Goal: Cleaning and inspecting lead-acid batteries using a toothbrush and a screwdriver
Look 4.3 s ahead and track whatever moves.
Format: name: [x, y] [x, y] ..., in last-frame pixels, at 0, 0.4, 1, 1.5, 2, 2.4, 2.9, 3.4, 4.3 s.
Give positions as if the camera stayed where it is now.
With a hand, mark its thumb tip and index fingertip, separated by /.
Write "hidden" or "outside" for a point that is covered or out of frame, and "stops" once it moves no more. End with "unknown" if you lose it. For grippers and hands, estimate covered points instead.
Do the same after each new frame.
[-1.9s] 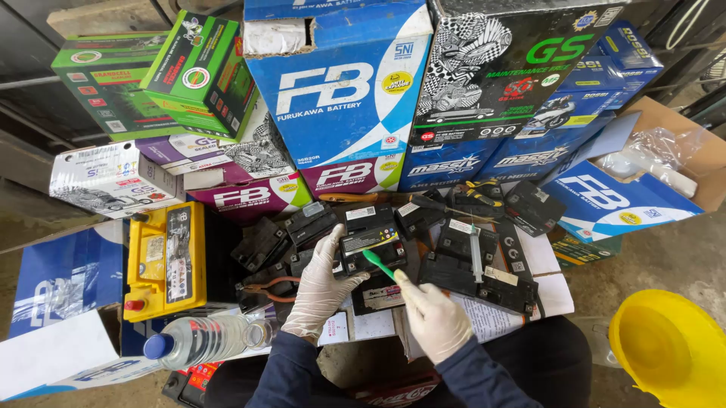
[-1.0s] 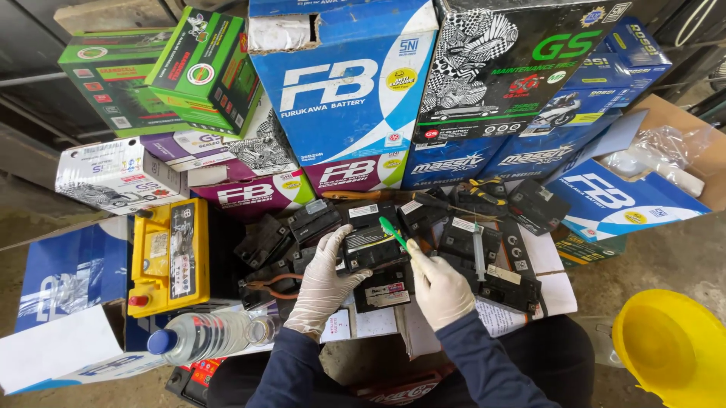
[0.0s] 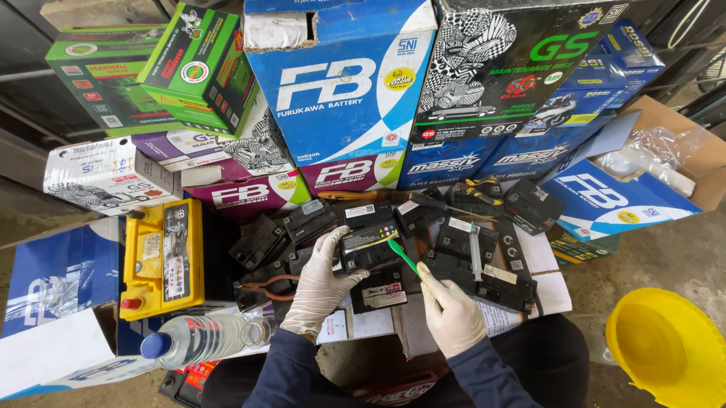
green toothbrush: [406, 260] [405, 262] [402, 250] [401, 242] [377, 271] [372, 257] [375, 265] [380, 277] [374, 273]
right hand: [424, 287]/[421, 266] [423, 292]/[420, 270] [417, 278]/[415, 255] [417, 268]/[413, 250] [399, 292]/[393, 271] [394, 282]/[386, 261] [399, 289]/[390, 268] [403, 304]/[395, 281] [397, 296]/[388, 276]

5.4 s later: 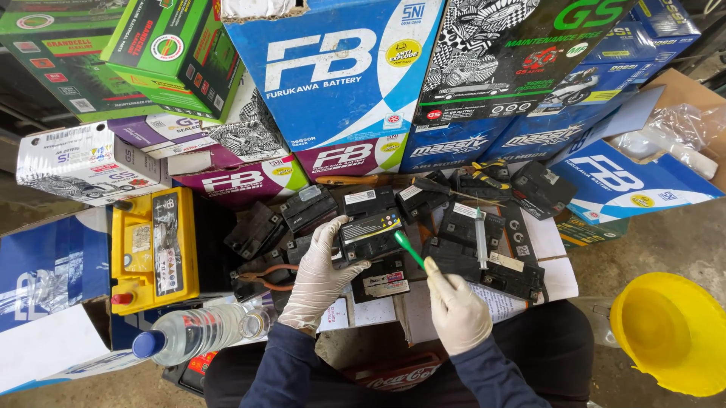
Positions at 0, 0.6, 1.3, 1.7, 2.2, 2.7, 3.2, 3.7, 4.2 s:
green toothbrush: [414, 254] [378, 254] [371, 261] [378, 272] [367, 259] [378, 262] [395, 266] [379, 256] [371, 243]
right hand: [431, 280]/[429, 260] [399, 277]/[392, 256] [392, 284]/[386, 261] [399, 296]/[392, 273] [386, 283]/[380, 260] [401, 282]/[393, 262] [415, 292]/[411, 269] [401, 279]/[394, 256] [391, 269]/[384, 244]

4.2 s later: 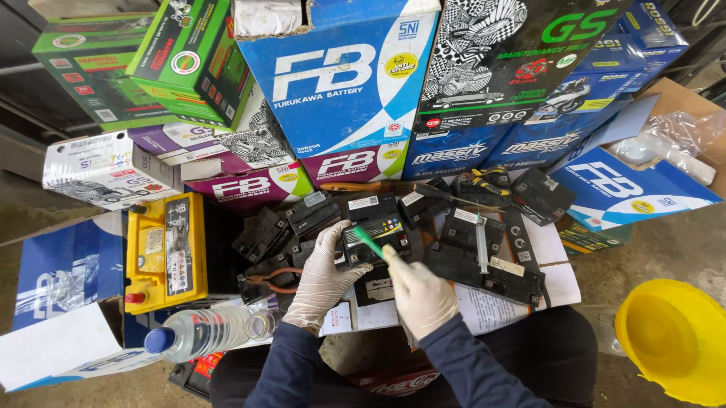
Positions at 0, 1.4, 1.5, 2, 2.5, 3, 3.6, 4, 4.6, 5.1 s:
green toothbrush: [373, 246] [389, 257] [405, 242] [409, 251] [389, 261] [383, 260] [384, 271] [394, 270] [400, 271] [410, 254]
right hand: [393, 272]/[386, 247] [407, 281]/[403, 256] [421, 268]/[417, 244] [427, 278]/[422, 253] [406, 289]/[403, 261] [406, 281]/[399, 258] [406, 295]/[399, 272] [415, 286]/[409, 269] [421, 289]/[413, 272] [425, 280]/[423, 255]

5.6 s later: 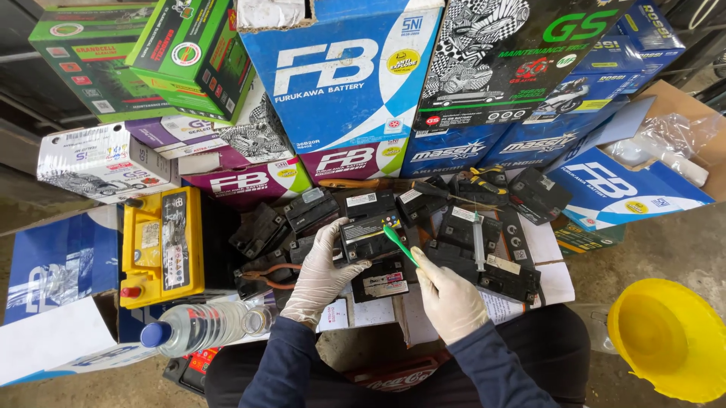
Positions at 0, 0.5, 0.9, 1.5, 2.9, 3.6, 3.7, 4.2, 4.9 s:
green toothbrush: [403, 248] [396, 243] [404, 245] [391, 254] [395, 247] [398, 238] [397, 228] [402, 243] [403, 252]
left hand: [368, 265]/[349, 222] [383, 255]/[351, 208] stops
right hand: [420, 275]/[415, 249] [414, 266]/[410, 243] [421, 274]/[413, 249] [411, 283]/[400, 258] [415, 277]/[405, 251] [416, 268]/[409, 242] [412, 252]/[403, 232] [418, 272]/[411, 247] [421, 284]/[412, 260]

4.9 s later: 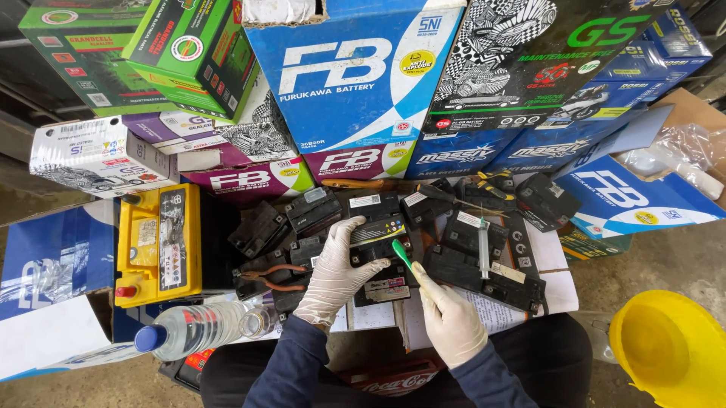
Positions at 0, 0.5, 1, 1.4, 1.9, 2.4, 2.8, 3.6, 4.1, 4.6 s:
green toothbrush: [406, 258] [413, 257] [411, 245] [417, 252] [404, 239] [402, 249] [401, 254] stops
right hand: [424, 292]/[416, 267] [419, 277]/[418, 248] [423, 267]/[428, 261] [432, 277]/[434, 265] [424, 265]/[423, 251] [429, 271]/[424, 259] [425, 279]/[423, 271] [421, 276]/[419, 275] [423, 276]/[423, 269] [417, 276]/[420, 274]

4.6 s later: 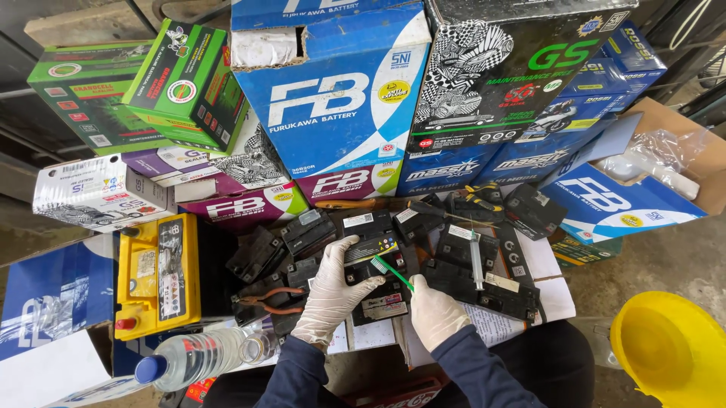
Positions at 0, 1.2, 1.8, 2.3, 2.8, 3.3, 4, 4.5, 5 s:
green toothbrush: [396, 273] [395, 277] [403, 268] [400, 272] [408, 257] [393, 256] [393, 252] [363, 261] [374, 250]
left hand: [382, 280]/[357, 239] [381, 280]/[357, 239] [382, 281]/[358, 238] [382, 280]/[356, 238] [382, 281]/[357, 239] [383, 281]/[357, 239] [385, 284]/[357, 238] [378, 286]/[324, 222] [381, 285]/[320, 224]
right hand: [414, 291]/[416, 289] [416, 296]/[414, 289] [421, 288]/[422, 282] [411, 294]/[412, 272] [425, 287]/[419, 259] [414, 284]/[405, 257] [418, 277]/[405, 254] [391, 287]/[376, 262] [401, 276]/[386, 253]

